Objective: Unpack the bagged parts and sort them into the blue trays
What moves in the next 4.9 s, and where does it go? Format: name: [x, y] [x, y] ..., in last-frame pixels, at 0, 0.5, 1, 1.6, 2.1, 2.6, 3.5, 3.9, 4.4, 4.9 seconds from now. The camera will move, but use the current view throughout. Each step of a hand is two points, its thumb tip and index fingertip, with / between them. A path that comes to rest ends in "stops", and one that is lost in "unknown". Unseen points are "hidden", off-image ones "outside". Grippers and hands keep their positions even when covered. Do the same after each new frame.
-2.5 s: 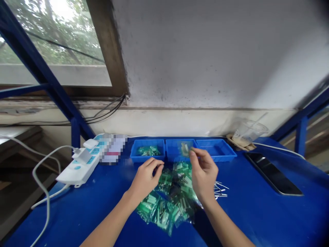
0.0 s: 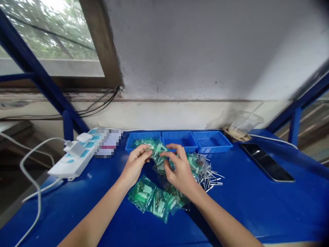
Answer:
green bag of small parts: [157, 152] [162, 148] [149, 148] hidden hidden hidden hidden hidden hidden hidden
green bag of small parts: hidden hidden hidden hidden [157, 157] [163, 156] [164, 152] [159, 156] [167, 147] [162, 153]
left hand: [153, 150]/[152, 148] [159, 157]/[161, 157] [146, 147]/[147, 146] [161, 160]/[164, 158] [156, 151]/[157, 162] [155, 155]/[158, 154] [156, 155]/[159, 155] [154, 149]/[156, 150] [160, 157]/[162, 154] [155, 153]/[157, 150]
right hand: [167, 159]/[160, 155] [168, 153]/[162, 150] [166, 161]/[155, 155] [164, 167]/[160, 162] [166, 161]/[160, 162] [168, 146]/[165, 150] [168, 148]/[168, 155] [171, 158]/[162, 155] [170, 149]/[169, 150] [167, 151]/[165, 158]

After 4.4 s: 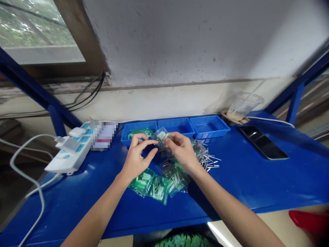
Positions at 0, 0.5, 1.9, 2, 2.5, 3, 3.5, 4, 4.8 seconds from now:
green bag of small parts: [162, 137] [157, 143] hidden hidden hidden hidden hidden hidden hidden
clear bag of metal pins: hidden hidden [161, 143] [160, 141] [152, 143] [154, 140] [161, 145] [152, 146] [182, 119]
left hand: [155, 147]/[158, 144] [149, 144]/[152, 141] [155, 149]/[159, 144] [157, 149]/[161, 144] [152, 143]/[153, 140] [149, 141]/[156, 143] [153, 148]/[158, 147] [149, 140]/[154, 146] [160, 150]/[161, 144]
right hand: [164, 139]/[163, 140] [162, 140]/[160, 148] [163, 140]/[163, 145] [164, 141]/[163, 143] [156, 152]/[152, 148] [165, 143]/[159, 141] [163, 139]/[162, 149] [159, 150]/[152, 148] [184, 124]/[181, 123]

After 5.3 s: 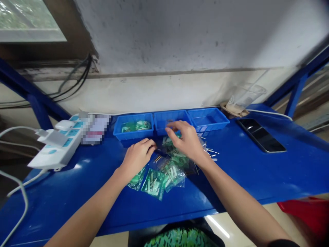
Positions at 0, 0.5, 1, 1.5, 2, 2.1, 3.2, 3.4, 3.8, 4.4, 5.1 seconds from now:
clear bag of metal pins: [158, 159] [154, 150] [154, 139] [162, 136] [157, 144] [161, 141] [193, 112] [171, 124] stops
clear bag of metal pins: hidden hidden hidden hidden hidden hidden [157, 159] [156, 157] [158, 144] [156, 139] [157, 138]
left hand: [155, 147]/[156, 147] [156, 151]/[153, 148] [150, 142]/[154, 135] [158, 145]/[160, 144] [154, 144]/[157, 144] [159, 148]/[162, 147] [161, 159]/[162, 152] [158, 158]/[157, 155] [153, 145]/[155, 146] [147, 135]/[159, 145] [156, 148]/[162, 147]
right hand: [168, 129]/[167, 129] [161, 144]/[160, 147] [159, 141]/[159, 132] [165, 136]/[166, 139] [160, 143]/[158, 148] [163, 137]/[162, 145] [196, 120]/[195, 113] [179, 126]/[177, 120] [164, 135]/[163, 148] [163, 141]/[162, 141] [162, 138]/[160, 144]

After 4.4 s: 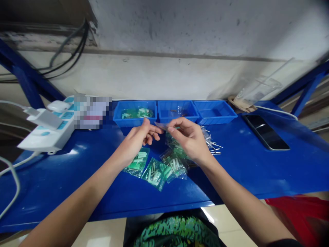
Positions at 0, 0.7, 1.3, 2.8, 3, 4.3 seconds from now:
clear bag of metal pins: [161, 127] [162, 127] [157, 128] [180, 112] stops
green bag of small parts: hidden hidden hidden [147, 150] [149, 137] [165, 125]
left hand: [152, 122]/[163, 134] [160, 137]/[166, 136] [156, 130]/[158, 129] [147, 144]/[149, 136] [148, 134]/[150, 131] [151, 132]/[156, 128]
right hand: [169, 129]/[167, 130] [168, 127]/[165, 133] [162, 133]/[161, 139] [156, 143]/[154, 138] [156, 139]/[159, 142] [168, 133]/[161, 128]

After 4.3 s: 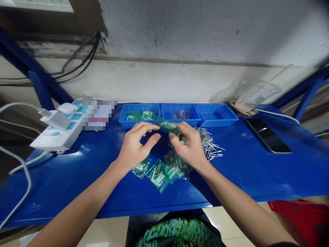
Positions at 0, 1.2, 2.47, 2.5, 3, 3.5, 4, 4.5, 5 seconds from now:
green bag of small parts: [169, 126] [185, 139] hidden hidden hidden hidden hidden hidden hidden
green bag of small parts: [141, 168] [144, 160] [158, 129] [157, 128] [190, 108] [178, 131] hidden hidden hidden
green bag of small parts: [176, 166] [176, 166] [176, 166] [176, 166] [176, 166] [176, 166] [157, 136] [168, 127] [166, 129]
left hand: [156, 133]/[160, 130] [155, 131]/[155, 130] [154, 126]/[155, 129] [154, 126]/[155, 128] [168, 145]/[169, 135] [167, 148]/[163, 142] [159, 141]/[156, 137] [165, 140]/[163, 137] [158, 134]/[161, 129]
right hand: [171, 134]/[165, 130] [147, 162]/[150, 156] [168, 139]/[154, 131] [167, 139]/[155, 132] [196, 112]/[191, 116] [167, 125]/[165, 120] [166, 130]/[164, 131] [168, 128]/[165, 128] [167, 127]/[162, 138]

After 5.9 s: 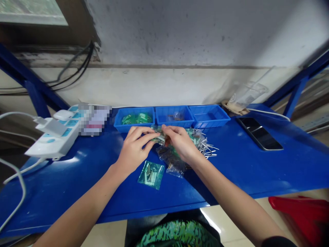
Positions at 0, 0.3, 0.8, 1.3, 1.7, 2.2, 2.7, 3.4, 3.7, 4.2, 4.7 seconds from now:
green bag of small parts: [160, 136] [156, 133] [162, 135] [150, 134] [160, 133] [149, 130] [152, 132] [184, 136] hidden hidden hidden
clear bag of metal pins: hidden hidden hidden hidden hidden hidden hidden [165, 155] [152, 145] [161, 139] [154, 135]
left hand: [155, 140]/[160, 135] [144, 126]/[156, 138] [154, 139]/[159, 134] [149, 129]/[150, 136] [152, 138]/[160, 134] [149, 132]/[151, 131] [146, 128]/[153, 136] [165, 147]/[163, 140] [154, 144]/[152, 143] [158, 143]/[158, 145] [151, 131]/[151, 134]
right hand: [163, 125]/[159, 135] [161, 132]/[154, 131] [164, 124]/[159, 137] [151, 144]/[146, 143] [162, 127]/[160, 133] [154, 136]/[151, 141] [159, 135]/[153, 133] [172, 123]/[169, 123] [163, 132]/[161, 132] [161, 133]/[158, 140] [161, 137]/[155, 136]

